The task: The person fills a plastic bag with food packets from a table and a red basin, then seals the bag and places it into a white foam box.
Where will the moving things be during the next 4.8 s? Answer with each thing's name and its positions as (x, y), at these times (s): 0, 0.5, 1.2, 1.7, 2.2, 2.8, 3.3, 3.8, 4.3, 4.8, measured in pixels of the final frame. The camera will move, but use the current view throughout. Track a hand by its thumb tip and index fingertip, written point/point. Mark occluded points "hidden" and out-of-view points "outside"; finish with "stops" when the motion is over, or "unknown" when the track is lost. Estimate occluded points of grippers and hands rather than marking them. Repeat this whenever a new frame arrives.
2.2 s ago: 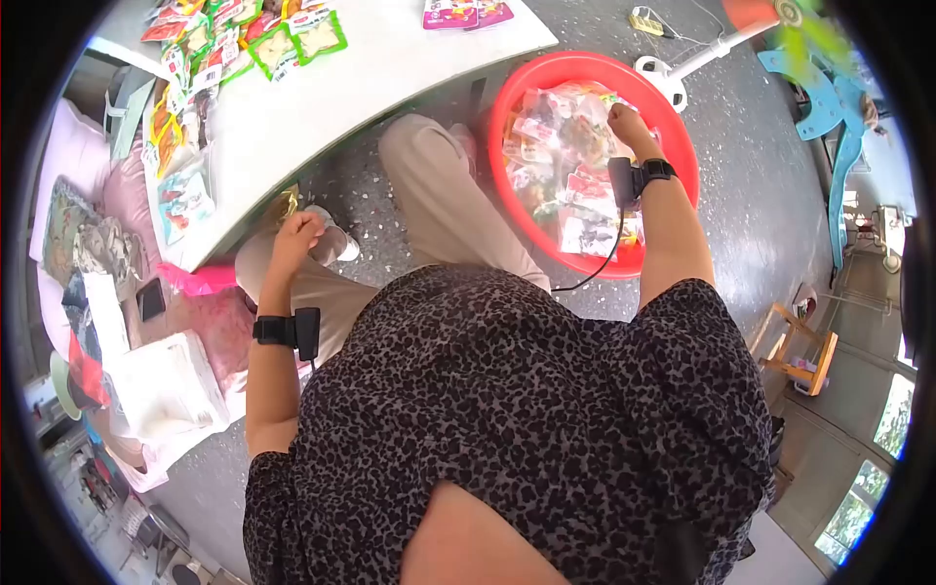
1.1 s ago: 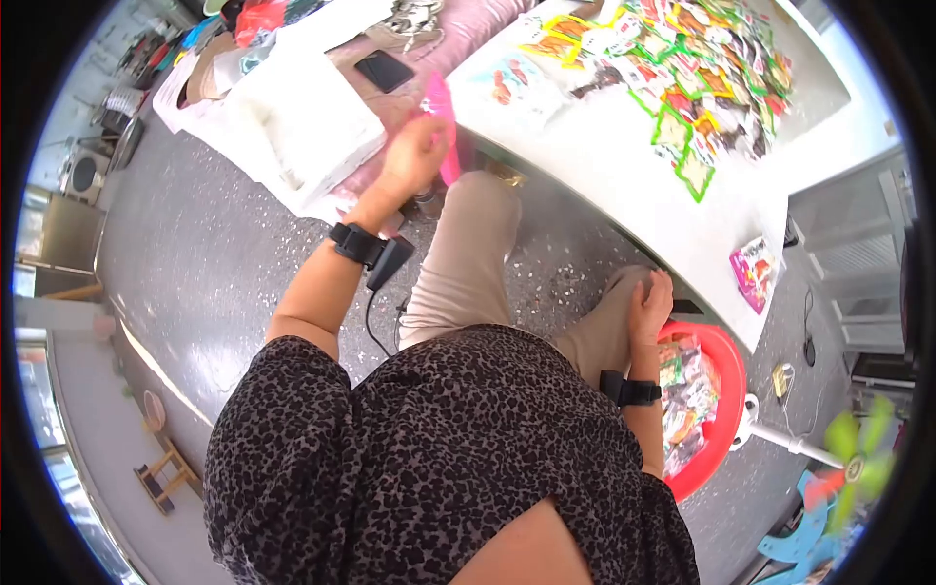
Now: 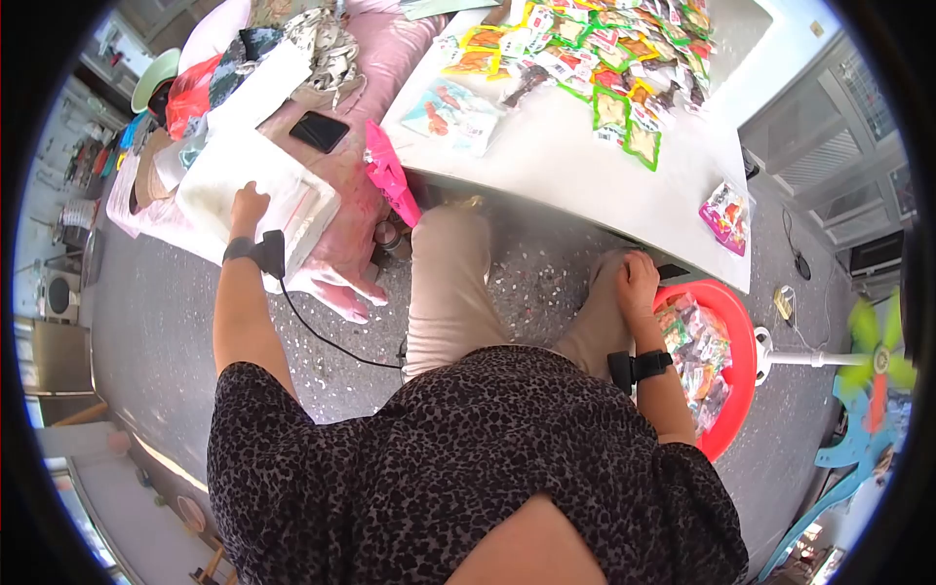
clear zip plastic bag: hidden hidden (298, 219) (304, 182) (528, 231) (549, 259) (558, 271) (554, 234) (550, 140) (555, 142)
left hand: (263, 194)/(252, 181) (253, 194)/(249, 198) (295, 203)/(299, 206) (318, 153)/(321, 162) (553, 193)/(547, 203) (575, 221)/(574, 226) (576, 235)/(575, 234) (556, 215)/(549, 213) (561, 184)/(568, 174) (572, 184)/(569, 184)
right hand: (625, 267)/(627, 259) (626, 267)/(627, 259) (629, 268)/(629, 263) (629, 254)/(632, 248) (556, 221)/(552, 207) (580, 230)/(575, 227) (581, 239)/(576, 239) (587, 227)/(582, 221) (586, 189)/(584, 184) (632, 161)/(637, 148)

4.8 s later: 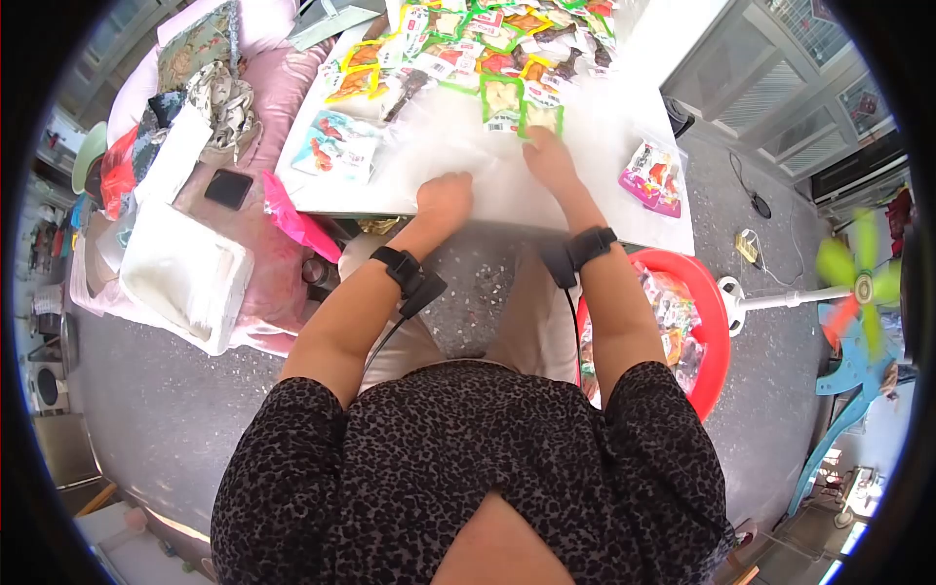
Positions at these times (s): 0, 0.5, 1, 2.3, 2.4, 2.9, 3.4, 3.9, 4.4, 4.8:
clear zip plastic bag: (436, 149) (434, 148) (428, 155) (469, 161) (464, 164) (468, 167) (462, 165) stops
green-edged food packet: (543, 114) (506, 154) (506, 166) (503, 179) (473, 178) (480, 166) (462, 163) stops
left hand: (461, 188)/(460, 188) (463, 186)/(462, 188) (464, 186)/(461, 187) (507, 191)/(500, 188) (505, 196)/(498, 194) (517, 201)/(515, 194) (510, 203)/(507, 200) (503, 212)/(499, 210) stops
right hand: (525, 146)/(529, 131) (516, 159)/(527, 153) (526, 156)/(528, 153) (530, 192)/(523, 188) (520, 200)/(515, 205) (522, 183)/(513, 186) (517, 169)/(505, 167) (504, 125)/(517, 106) (529, 141)/(529, 135) (501, 123)/(529, 110)

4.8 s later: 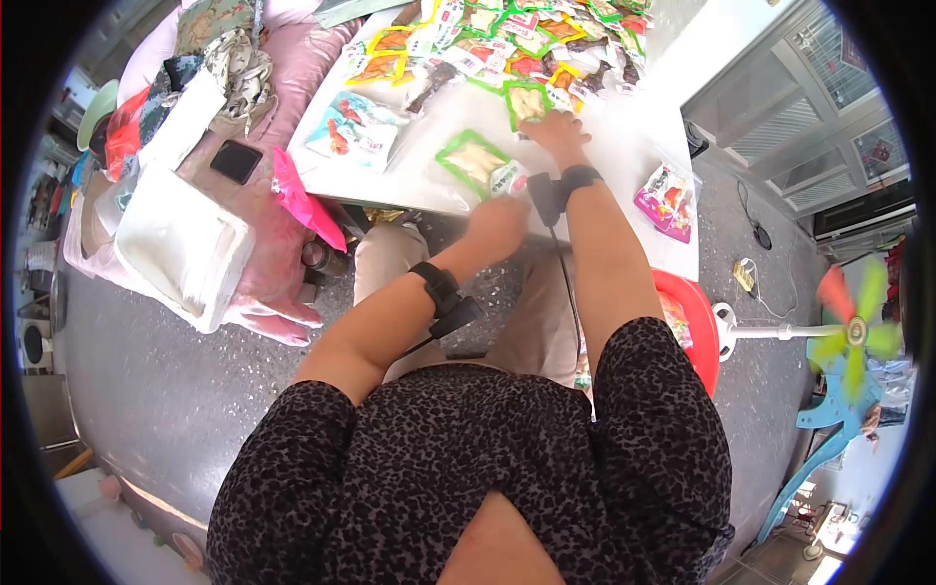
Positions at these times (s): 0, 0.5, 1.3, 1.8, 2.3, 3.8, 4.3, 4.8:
clear zip plastic bag: (481, 161) (488, 166) (487, 172) (489, 174) (471, 166) (469, 168) (474, 180) (474, 180)
green-edged food packet: (528, 105) (565, 130) (560, 223) (491, 183) (457, 180) (455, 182) (464, 189) (464, 189)
green-edged food packet: hidden hidden (495, 83) (495, 83) (495, 83) (560, 132) (546, 252) (557, 270)
left hand: (520, 217)/(518, 216) (521, 225)/(518, 224) (525, 222)/(523, 217) (539, 221)/(533, 216) (521, 203)/(520, 198) (527, 207)/(520, 202) (542, 253)/(548, 238) (527, 251)/(529, 246)
right hand: (526, 128)/(554, 118) (587, 143)/(592, 138) (586, 227)/(587, 220) (536, 222)/(534, 209) (519, 201)/(517, 195) (587, 145)/(583, 137) (573, 230)/(576, 214) (587, 278)/(579, 264)

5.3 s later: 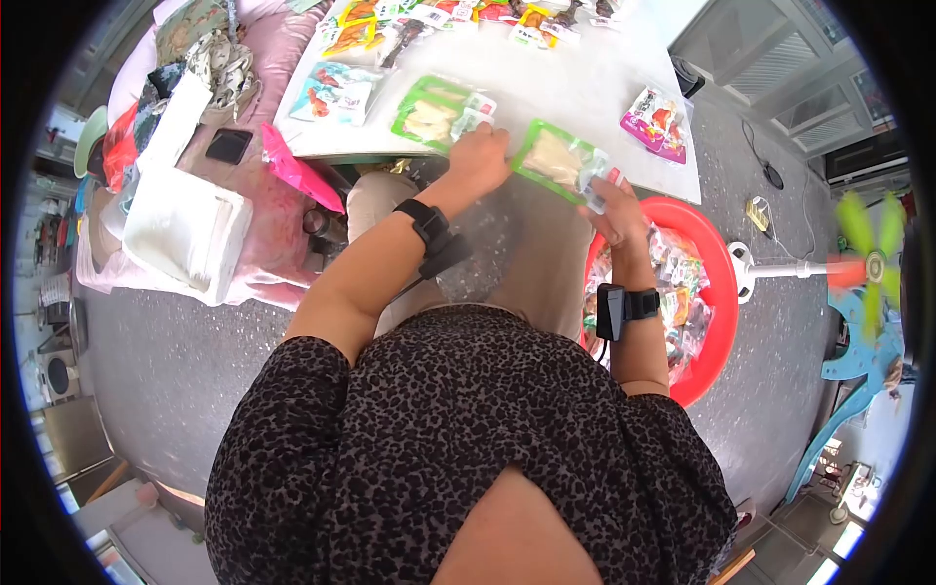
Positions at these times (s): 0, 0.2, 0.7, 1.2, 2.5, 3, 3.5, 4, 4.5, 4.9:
clear zip plastic bag: (446, 114) (448, 114) (448, 112) (450, 111) (450, 109) (455, 111) (450, 90) (487, 114) (514, 135) (558, 219)
green-edged food packet: (562, 162) (560, 161) (550, 151) (544, 142) (444, 105) (440, 105) (449, 94) (484, 125) (522, 148) (575, 236)
left hand: (511, 158)/(497, 145) (500, 144)/(492, 143) (488, 143)/(482, 145) (502, 145)/(495, 141) (498, 139)/(496, 136) (490, 158)/(495, 135) (424, 58)/(433, 61) (430, 60)/(437, 63) (460, 73)/(464, 79) (563, 160)/(556, 156)
right hand: (597, 177)/(590, 165) (593, 177)/(588, 164) (578, 161)/(571, 149) (566, 153)/(559, 139) (495, 108)/(489, 106) (552, 139)/(554, 133) (530, 89)/(550, 59) (552, 92)/(551, 92) (584, 127)/(584, 126) (597, 213)/(599, 203)

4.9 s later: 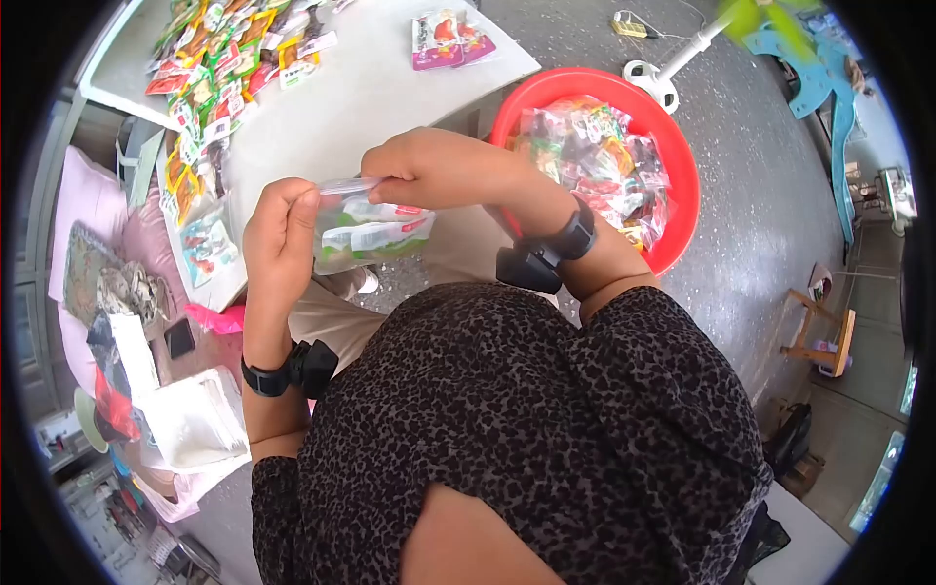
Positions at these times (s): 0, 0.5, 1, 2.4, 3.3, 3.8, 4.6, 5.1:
clear zip plastic bag: (369, 222) (585, 149) (646, 229) hidden hidden hidden hidden hidden
green-edged food packet: (366, 238) (583, 152) (641, 233) hidden hidden hidden hidden hidden
clear zip plastic bag: hidden hidden hidden hidden hidden (190, 420) (227, 260) (238, 217)
left hand: (310, 194)/(312, 191) (360, 212)/(362, 205) (348, 268)/(349, 266) (304, 284)/(304, 280) (214, 421)/(207, 424) (183, 418)/(187, 419) (252, 251)/(238, 240) (272, 206)/(269, 202)
right hand: (381, 196)/(383, 183) (610, 152)/(614, 153) (668, 219)/(669, 222) (468, 158)/(466, 154) (384, 201)/(378, 195) (386, 199)/(380, 193) (247, 235)/(249, 234) (276, 162)/(277, 155)

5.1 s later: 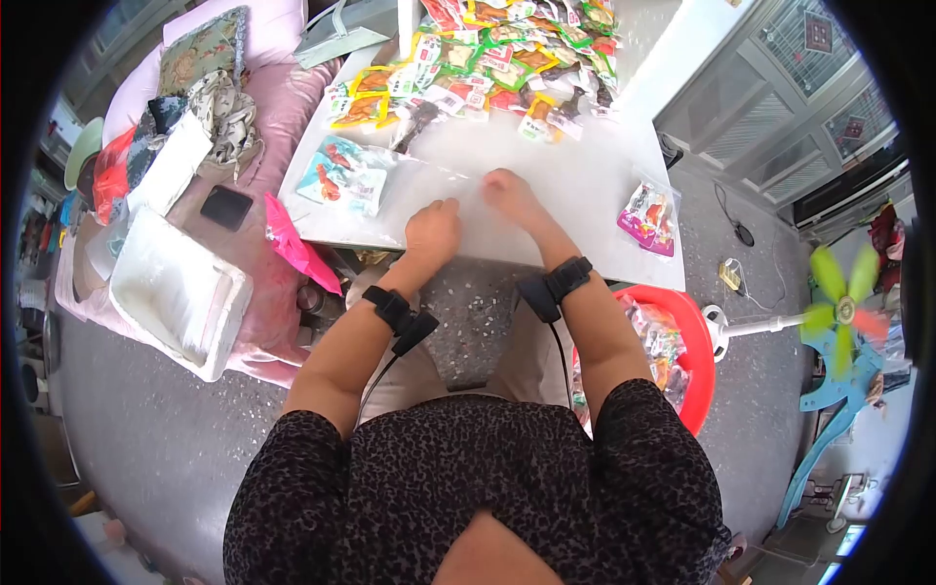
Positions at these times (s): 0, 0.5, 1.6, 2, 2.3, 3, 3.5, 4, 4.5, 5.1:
clear zip plastic bag: (414, 193) (418, 195) (432, 203) (445, 205) (454, 214) (440, 204) (429, 203) (432, 207) (453, 229) (451, 229)
clear packet of dark meat: (569, 110) (566, 106) (539, 227) (527, 228) (469, 222) (435, 210) (427, 204) (432, 212) (453, 241) (450, 243)
clear packet of dark meat: (420, 118) (420, 118) (420, 118) (420, 118) (420, 118) (420, 118) (415, 120) (520, 158) (547, 252) (493, 251)
left hand: (451, 219)/(450, 213) (458, 218)/(456, 216) (476, 214)/(473, 215) (498, 226)/(494, 224) (510, 227)/(504, 226) (487, 235)/(485, 234) (491, 233)/(488, 229) (489, 231)/(486, 232) (509, 242)/(504, 241) (510, 249)/(506, 249)
right hand: (485, 189)/(487, 184) (554, 127)/(574, 108) (575, 234)/(569, 228) (551, 239)/(544, 230) (503, 235)/(494, 233) (494, 135)/(497, 124) (433, 109)/(421, 103) (540, 154)/(539, 155) (563, 246)/(557, 244) (526, 287)/(522, 279)

